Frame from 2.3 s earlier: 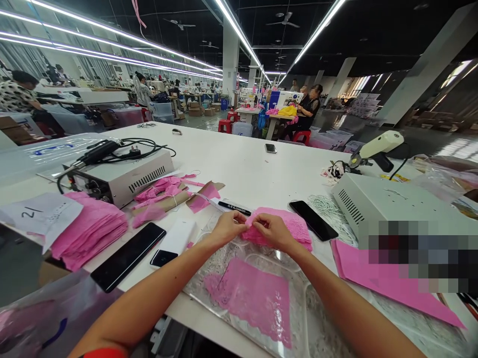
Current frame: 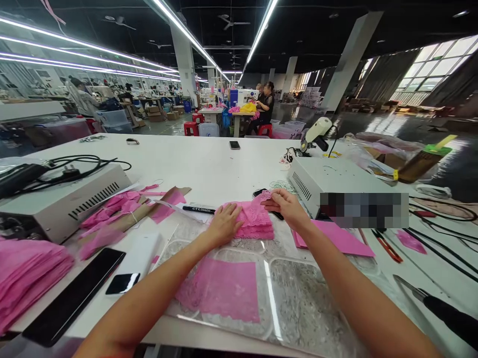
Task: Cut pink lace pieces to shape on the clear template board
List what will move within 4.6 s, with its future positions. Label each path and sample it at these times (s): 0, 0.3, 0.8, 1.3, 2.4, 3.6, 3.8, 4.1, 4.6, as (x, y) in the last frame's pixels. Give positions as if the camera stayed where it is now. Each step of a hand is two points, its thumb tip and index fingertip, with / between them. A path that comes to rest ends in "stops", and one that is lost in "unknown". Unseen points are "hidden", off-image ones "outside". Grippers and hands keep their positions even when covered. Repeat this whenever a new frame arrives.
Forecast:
pink lace piece: (252, 209) (256, 206) (287, 207) (315, 277) (321, 287) stops
left hand: (241, 222)/(242, 210) (260, 221)/(247, 210) (268, 220)/(269, 216) (289, 289)/(291, 294) (257, 294)/(269, 275) (311, 234)/(301, 235) (310, 232)/(300, 232) (321, 245)/(312, 231) (317, 243)/(314, 249)
right hand: (267, 192)/(271, 197) (271, 191)/(276, 196) (319, 208)/(322, 214) (370, 300)/(375, 313) (331, 320)/(312, 300) (334, 236)/(326, 232) (326, 240)/(323, 237) (328, 236)/(325, 239) (350, 253)/(340, 251)

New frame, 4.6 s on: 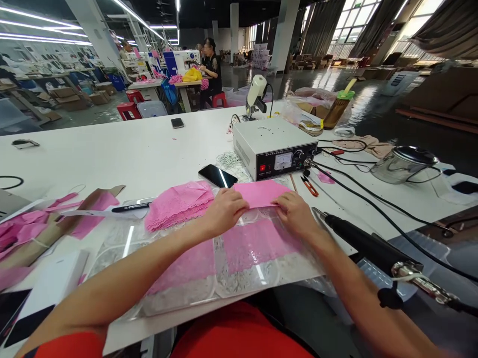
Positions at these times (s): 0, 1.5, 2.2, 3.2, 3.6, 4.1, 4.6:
pink mesh panel: (261, 194) (268, 236) (248, 232) (246, 233) (245, 232) (243, 232) (253, 242)
left hand: (246, 208)/(246, 213) (265, 258)/(264, 258) (297, 244)/(292, 245) (287, 237)/(290, 247) (289, 238)/(294, 247) (288, 232)/(282, 244) (220, 225)/(218, 234)
right hand: (277, 206)/(270, 207) (295, 237)/(294, 233) (302, 238)/(293, 226) (298, 242)/(291, 225) (297, 240)/(289, 223) (302, 241)/(293, 224) (297, 247)/(291, 242)

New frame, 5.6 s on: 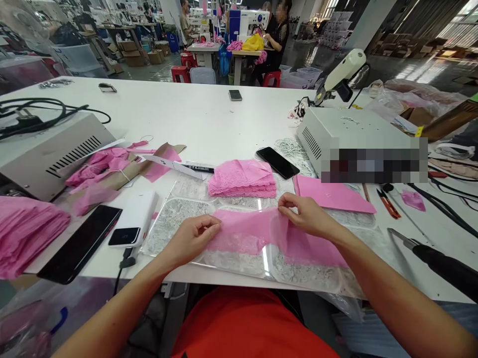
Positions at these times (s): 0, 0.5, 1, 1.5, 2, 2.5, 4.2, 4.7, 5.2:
pink mesh panel: (248, 228) (237, 234) (238, 233) (237, 235) (238, 237) (238, 231) (231, 215) stops
black handheld ultrasonic cutter: (447, 268) (447, 268) (447, 268) (447, 268) (447, 268) (447, 268) (447, 268) outside outside
left hand: (220, 226)/(219, 236) (197, 229)/(195, 240) (192, 240)/(191, 250) (195, 239)/(200, 249) (196, 237)/(200, 246) (204, 239)/(214, 227) (319, 253)/(338, 243) (335, 259)/(357, 250) (352, 268)/(370, 257)
right hand: (280, 208)/(280, 212) (257, 216)/(260, 218) (263, 220)/(255, 209) (228, 213)/(218, 217) (218, 220)/(214, 221) (276, 242)/(265, 242) (443, 282)/(471, 280) outside outside

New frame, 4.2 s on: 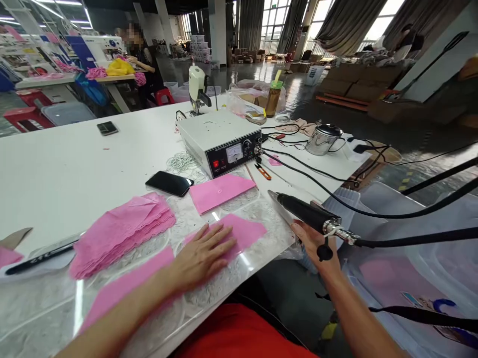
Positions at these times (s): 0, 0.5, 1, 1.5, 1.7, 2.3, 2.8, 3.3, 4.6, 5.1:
black handheld ultrasonic cutter: (308, 213) (324, 203) (347, 214) (341, 216) (340, 216) (336, 216) (337, 224) (278, 251) (277, 248) (270, 267)
left hand: (227, 261)/(237, 240) (238, 257)/(249, 236) (252, 254)/(261, 233) (252, 256)/(260, 234) (252, 256)/(260, 234) (252, 256)/(260, 235) (232, 251)/(242, 237) (198, 286)/(208, 270) (194, 308)/(212, 285) (199, 314)/(213, 286)
right hand: (293, 224)/(304, 210) (307, 195)/(318, 187) (344, 205)/(329, 200) (331, 208)/(320, 203) (330, 208)/(319, 204) (321, 208)/(315, 207) (334, 218)/(324, 209) (268, 250)/(255, 242) (261, 254)/(247, 241) (254, 270)/(240, 258)

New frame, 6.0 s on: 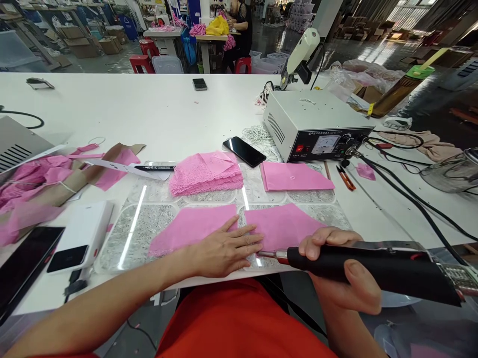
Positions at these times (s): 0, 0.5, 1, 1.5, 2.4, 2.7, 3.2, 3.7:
black handheld ultrasonic cutter: (358, 266) (379, 269) (349, 270) (323, 258) (312, 250) (323, 248) (248, 240) (168, 243)
left hand: (251, 266)/(265, 249) (251, 266)/(267, 247) (213, 255)/(229, 245) (216, 262)/(230, 243) (216, 265)/(230, 243) (215, 269)/(230, 241) (140, 251)/(169, 243) (136, 259)/(159, 252)
right hand: (350, 261)/(334, 245) (369, 261)/(353, 246) (350, 268)/(330, 247) (317, 251)/(305, 235) (301, 245)/(293, 233) (313, 243)/(301, 229) (250, 229)/(242, 220) (160, 241)/(159, 228)

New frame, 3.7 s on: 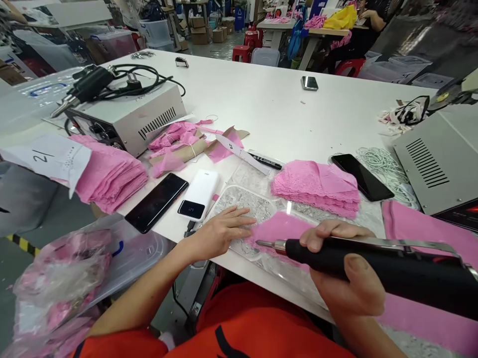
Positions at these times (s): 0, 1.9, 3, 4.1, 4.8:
black handheld ultrasonic cutter: (373, 266) (313, 262) outside outside outside
left hand: (236, 231)/(254, 236) (231, 236)/(243, 247) (318, 261)/(325, 247) (326, 270)/(336, 258) (317, 276)/(323, 258)
right hand: (351, 255)/(340, 236) (311, 257)/(313, 245) outside outside outside/(475, 236)

